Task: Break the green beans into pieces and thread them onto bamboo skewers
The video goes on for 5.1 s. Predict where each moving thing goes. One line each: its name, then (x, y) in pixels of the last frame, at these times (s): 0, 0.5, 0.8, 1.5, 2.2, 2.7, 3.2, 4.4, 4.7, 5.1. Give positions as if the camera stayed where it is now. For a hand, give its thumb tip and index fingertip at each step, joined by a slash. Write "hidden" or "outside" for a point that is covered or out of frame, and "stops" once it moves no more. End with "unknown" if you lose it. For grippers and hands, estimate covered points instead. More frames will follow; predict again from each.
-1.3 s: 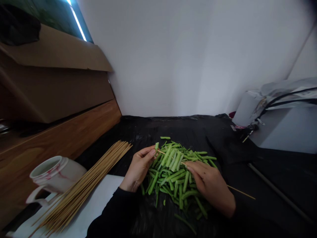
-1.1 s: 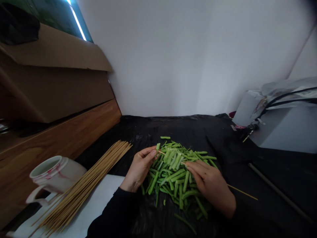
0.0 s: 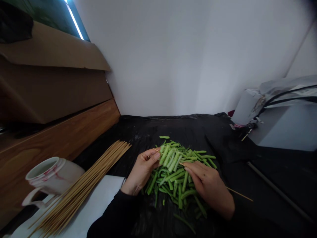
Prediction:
bamboo skewer with green beans: (182, 165) (186, 159) (186, 159) (185, 160) (183, 162) (183, 164) (183, 164) stops
green bean piece: (161, 151) (166, 146) (165, 146) (164, 149) (162, 153) stops
green bean piece: hidden hidden hidden (150, 148) (152, 150) (152, 149) (153, 148) (156, 148) (156, 149) (159, 151)
left hand: (161, 154)/(161, 156) (150, 147)/(151, 148) (151, 164)/(149, 163) (151, 148)/(150, 150) (152, 149)/(153, 146) (153, 149)/(153, 146) (153, 150)/(153, 146) (156, 152)/(156, 148) (156, 152)/(156, 149) (159, 153)/(159, 153)
right hand: (189, 170)/(180, 166) (192, 164)/(185, 160) (192, 165)/(184, 161) (191, 166)/(183, 162) (189, 168)/(182, 165) (189, 169)/(181, 165) (189, 169)/(181, 165) (189, 170)/(181, 169) (190, 168)/(182, 167) (188, 170)/(180, 170)

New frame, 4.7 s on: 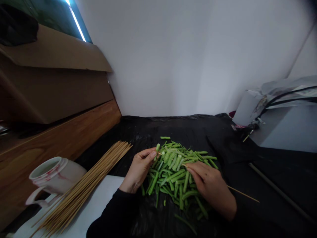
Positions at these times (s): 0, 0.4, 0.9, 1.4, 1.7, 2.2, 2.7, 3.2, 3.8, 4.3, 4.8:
green bean piece: (158, 149) (161, 151) (161, 152) (163, 147) (164, 147) (163, 148) (161, 150) (160, 152) stops
left hand: (158, 152)/(158, 149) (161, 154)/(160, 154) (161, 153)/(160, 156) (153, 154)/(154, 154) (149, 155)/(150, 154) (150, 158)/(152, 157) (153, 149)/(154, 145) (155, 151)/(156, 146) (155, 150)/(155, 146) (156, 152)/(154, 147) (154, 150)/(155, 148)

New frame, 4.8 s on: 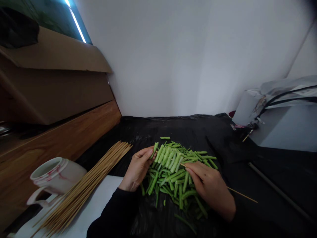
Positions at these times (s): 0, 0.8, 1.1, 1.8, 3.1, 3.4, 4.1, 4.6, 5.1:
bamboo skewer with green beans: (184, 165) (184, 166) (183, 166) (182, 167) (182, 143) (213, 130) (221, 142) stops
green bean piece: (156, 148) (157, 148) (157, 148) (153, 150) (149, 116) (197, 107) hidden hidden hidden
left hand: (154, 150)/(155, 148) (157, 150)/(158, 148) (157, 151)/(158, 149) (162, 154)/(162, 157) (162, 154)/(163, 148) (162, 152)/(162, 151) (164, 154)/(163, 152) (163, 154)/(163, 152) (130, 158)/(130, 159)
right hand: (190, 170)/(182, 167) (190, 171)/(182, 168) (190, 171)/(181, 168) (187, 170)/(181, 170) (198, 157)/(192, 156) (222, 142)/(219, 141) (227, 149)/(225, 150) (219, 149)/(217, 152) (216, 152)/(216, 152)

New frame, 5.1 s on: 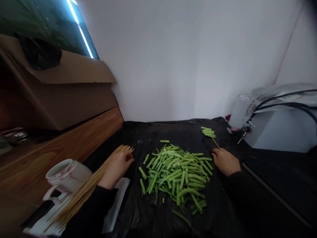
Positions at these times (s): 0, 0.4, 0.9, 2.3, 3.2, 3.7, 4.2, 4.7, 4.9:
bamboo skewer: hidden hidden (122, 153) (192, 150) (188, 155) (187, 158) stops
green bean piece: (146, 159) (146, 159) (146, 159) (146, 159) (156, 144) (155, 143) (155, 144) stops
left hand: (132, 160)/(132, 161) (117, 163)/(119, 164) (123, 153)/(122, 155) (147, 149)/(143, 152) (157, 148)/(157, 148) (155, 146)/(156, 144) stops
right hand: (213, 154)/(213, 154) (213, 154)/(213, 154) (213, 154)/(213, 155) (200, 156)/(193, 149) (197, 160)/(188, 154) (197, 164)/(187, 156) (197, 164)/(187, 156) (195, 164)/(187, 158) (194, 165)/(187, 158)

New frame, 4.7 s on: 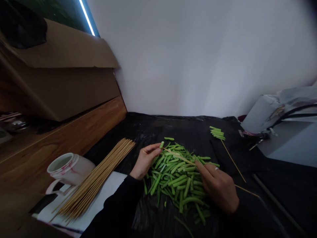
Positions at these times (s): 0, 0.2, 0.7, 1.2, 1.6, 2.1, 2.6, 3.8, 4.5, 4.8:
bamboo skewer: (194, 165) (194, 165) (193, 166) (192, 167) (192, 169) (193, 169) (190, 170) (195, 166) stops
green bean piece: (161, 145) (162, 147) (161, 147) (161, 148) (162, 149) (164, 151) (173, 158) (183, 158) (182, 159) (181, 160)
left hand: (161, 150)/(161, 145) (160, 148)/(161, 146) (161, 150)/(160, 146) (161, 152)/(161, 148) (161, 153)/(161, 149) (163, 155)/(162, 151) (174, 163)/(172, 158) (159, 154)/(155, 157) (154, 154)/(153, 152) (159, 150)/(160, 147)
right hand: (203, 172)/(195, 163) (202, 173)/(194, 164) (204, 176)/(193, 167) (203, 177)/(193, 168) (203, 177)/(191, 170) (204, 177)/(192, 169) (199, 179)/(190, 171) (201, 173)/(194, 166) stops

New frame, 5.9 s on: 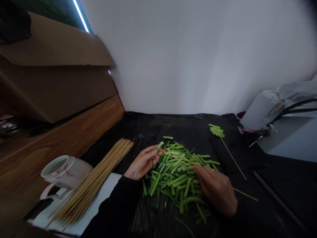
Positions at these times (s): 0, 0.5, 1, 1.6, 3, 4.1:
bamboo skewer: (193, 166) (194, 166) (193, 166) (192, 168) (193, 170) (187, 171)
green bean piece: (159, 147) (160, 147) (161, 148) (160, 149) (164, 152) (174, 162)
left hand: (159, 151)/(159, 147) (160, 152)/(160, 146) (159, 149)/(161, 146) (160, 151)/(161, 148) (164, 157)/(165, 152) (177, 165)/(176, 161)
right hand: (202, 174)/(192, 167) (202, 174)/(193, 166) (201, 174)/(193, 167) (201, 176)/(191, 168) (200, 177)/(191, 170) (193, 178)/(187, 172)

